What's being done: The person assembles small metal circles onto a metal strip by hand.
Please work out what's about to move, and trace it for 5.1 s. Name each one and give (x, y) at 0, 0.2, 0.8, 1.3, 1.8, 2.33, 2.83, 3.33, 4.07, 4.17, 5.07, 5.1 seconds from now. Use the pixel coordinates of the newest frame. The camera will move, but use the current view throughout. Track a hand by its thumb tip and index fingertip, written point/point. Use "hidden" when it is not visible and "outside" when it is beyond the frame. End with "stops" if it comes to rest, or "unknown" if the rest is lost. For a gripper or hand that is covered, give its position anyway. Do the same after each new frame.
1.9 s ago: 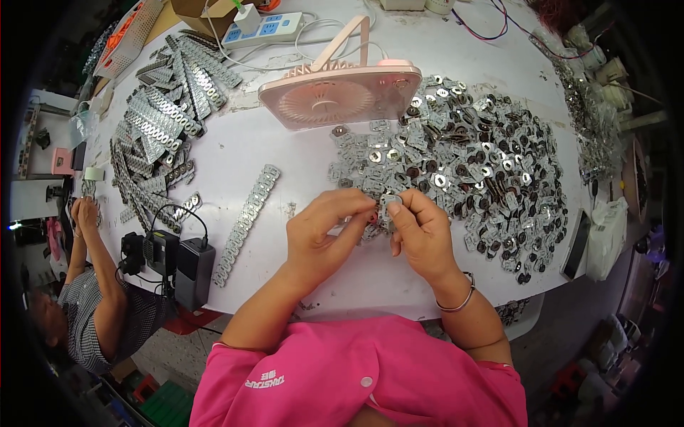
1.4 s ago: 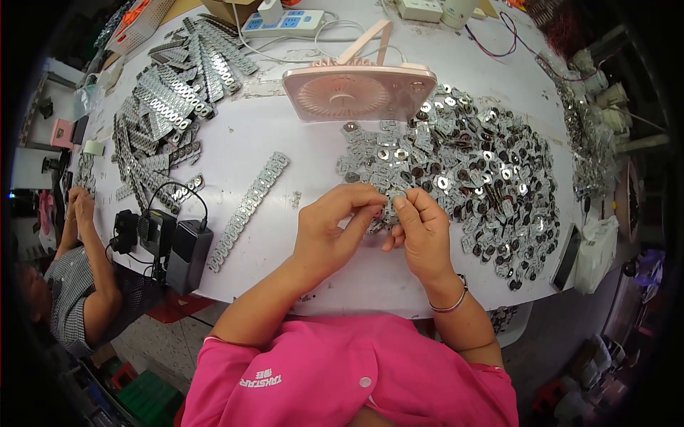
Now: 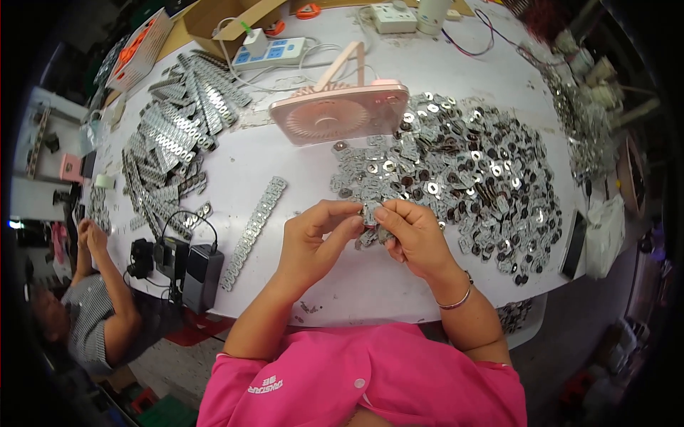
long silver metal strip: (253, 232) (253, 232) (269, 202) (348, 225) (349, 245) (262, 249) (275, 245) (345, 226) (351, 246) (360, 233) (374, 218) (372, 216)
left hand: (357, 223)/(357, 206) (366, 224)/(364, 207) (271, 215)/(258, 193) (349, 238)/(348, 217) (348, 248)/(347, 241) (355, 239)/(355, 231) (365, 236)/(365, 227) (357, 230)/(356, 218) (360, 246)/(357, 240) (366, 243)/(361, 234) (361, 227)/(360, 217) (362, 227)/(360, 216)
right hand: (378, 210)/(373, 218) (384, 205)/(377, 217) (430, 187)/(430, 190) (390, 213)/(383, 216) (375, 242)/(375, 245) (378, 226)/(381, 234) (383, 216)/(385, 226) (400, 205)/(409, 210) (380, 231)/(371, 244) (386, 222)/(376, 232) (386, 213)/(384, 224) (387, 211)/(385, 223)

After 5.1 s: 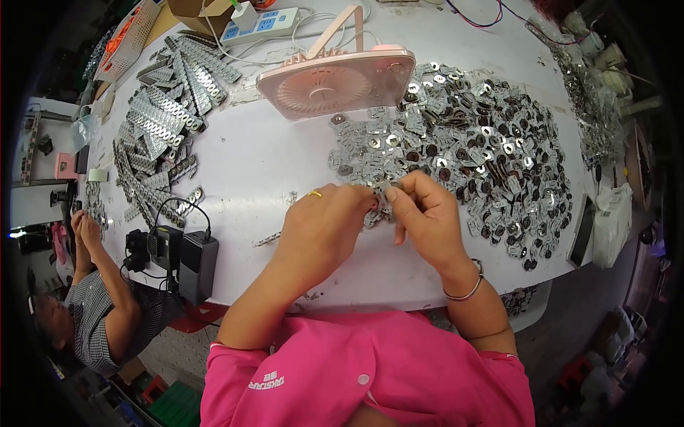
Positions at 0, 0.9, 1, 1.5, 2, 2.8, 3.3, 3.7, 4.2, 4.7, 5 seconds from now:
long silver metal strip: (376, 194) (375, 208) (377, 206) (371, 202) (385, 189) (355, 206) (355, 220) (361, 230) (375, 200) (372, 193) (355, 208)
left hand: (364, 207)/(362, 195) (361, 214)/(367, 195) (361, 211)/(368, 195) (356, 203)/(363, 190) (372, 201)/(372, 183) (359, 217)/(367, 198) (351, 230)/(354, 225) (356, 244)/(360, 236) (360, 210)/(361, 198) (363, 209)/(369, 191) (345, 219)/(342, 215)
right hand: (392, 190)/(390, 202) (385, 199)/(381, 214) (386, 198)/(382, 213) (383, 193)/(375, 205) (403, 175)/(397, 185) (387, 201)/(384, 204) (384, 215)/(383, 216) (379, 226)/(376, 231) (387, 198)/(389, 208) (399, 184)/(403, 193) (384, 216)/(381, 212)

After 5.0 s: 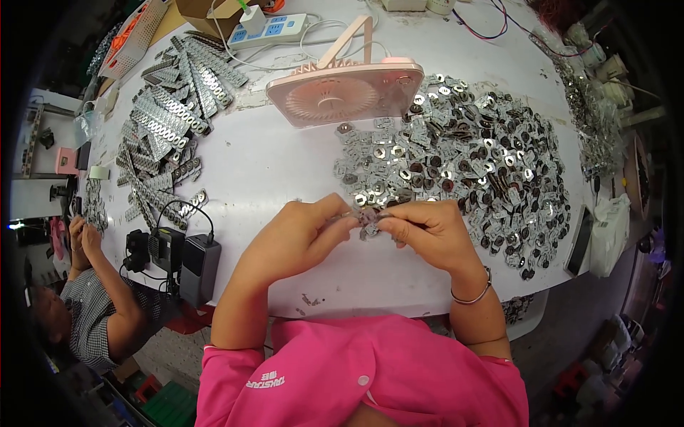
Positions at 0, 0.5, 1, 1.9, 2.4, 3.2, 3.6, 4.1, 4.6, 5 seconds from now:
long silver metal strip: (358, 217) (351, 227) (351, 232) (382, 211) (356, 221) (378, 212) (376, 205) (346, 201) (335, 223) (343, 211)
left hand: (348, 227)/(344, 223) (346, 236)/(340, 239) (349, 241)/(342, 242) (365, 223)/(365, 213) (346, 228)/(346, 219) (362, 227)/(362, 216) (360, 217)/(361, 206) (331, 202)/(342, 193) (336, 227)/(332, 234) (331, 212)/(336, 204)
right hand: (387, 225)/(383, 221) (380, 232)/(373, 239) (372, 241)/(366, 244) (390, 207)/(390, 218) (384, 224)/(380, 217) (388, 213)/(391, 225) (389, 204)/(392, 221) (383, 195)/(388, 197) (353, 215)/(348, 231) (354, 202)/(366, 207)

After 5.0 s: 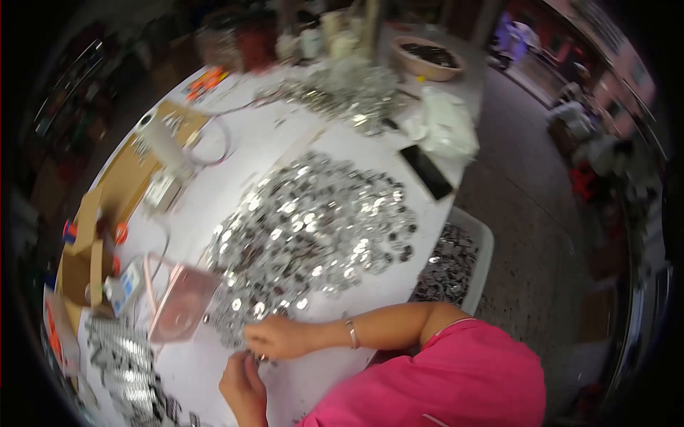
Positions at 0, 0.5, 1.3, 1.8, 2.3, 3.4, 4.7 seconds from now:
long silver metal strip: (252, 354) (257, 334) (256, 346) (247, 363) (235, 367) (256, 339) (249, 354)
left hand: (248, 361)/(247, 353) (256, 346)/(248, 341) (260, 355)/(252, 344) (245, 362)/(243, 358) (244, 359)/(231, 347) (253, 352)/(243, 347) (252, 353)/(247, 346)
right hand: (250, 346)/(261, 341) (262, 330)/(274, 331) (272, 338)/(270, 335) (255, 357)/(268, 358) (248, 345)/(259, 341) (262, 330)/(269, 340) (266, 332)/(269, 331)

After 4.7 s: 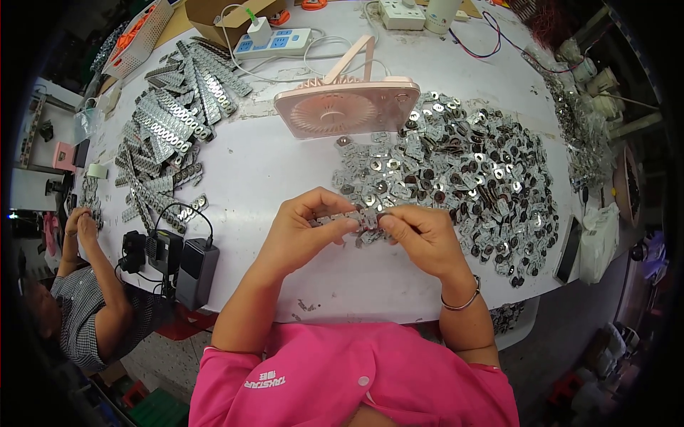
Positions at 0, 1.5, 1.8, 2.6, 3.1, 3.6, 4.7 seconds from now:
long silver metal strip: (344, 219) (373, 213) (345, 212) (376, 209) (346, 214) (356, 217) (380, 214)
left hand: (351, 222)/(351, 210) (361, 222)/(368, 208) (355, 215)/(357, 205) (358, 218)/(362, 208) (359, 218)/(363, 204) (356, 222)/(350, 211) (362, 220)/(366, 209)

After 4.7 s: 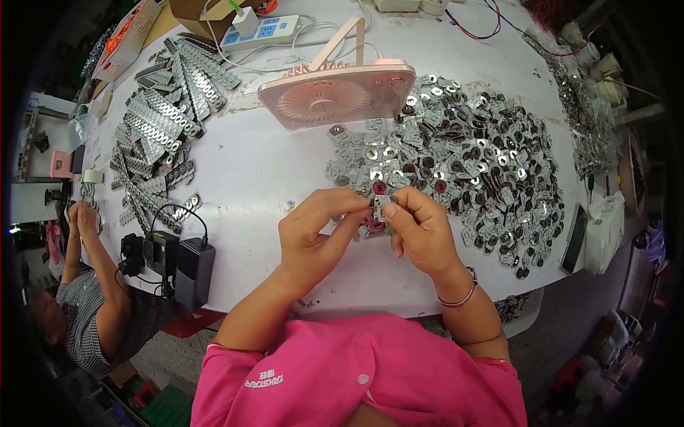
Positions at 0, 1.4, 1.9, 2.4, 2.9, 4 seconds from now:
long silver metal strip: (377, 206) (378, 202) (380, 202) (375, 200) (372, 219) (376, 207)
right hand: (385, 207)/(387, 219) (389, 203)/(385, 215) (390, 201)/(387, 214) (396, 195)/(396, 204) (378, 220)/(372, 224) (385, 201)/(379, 212)

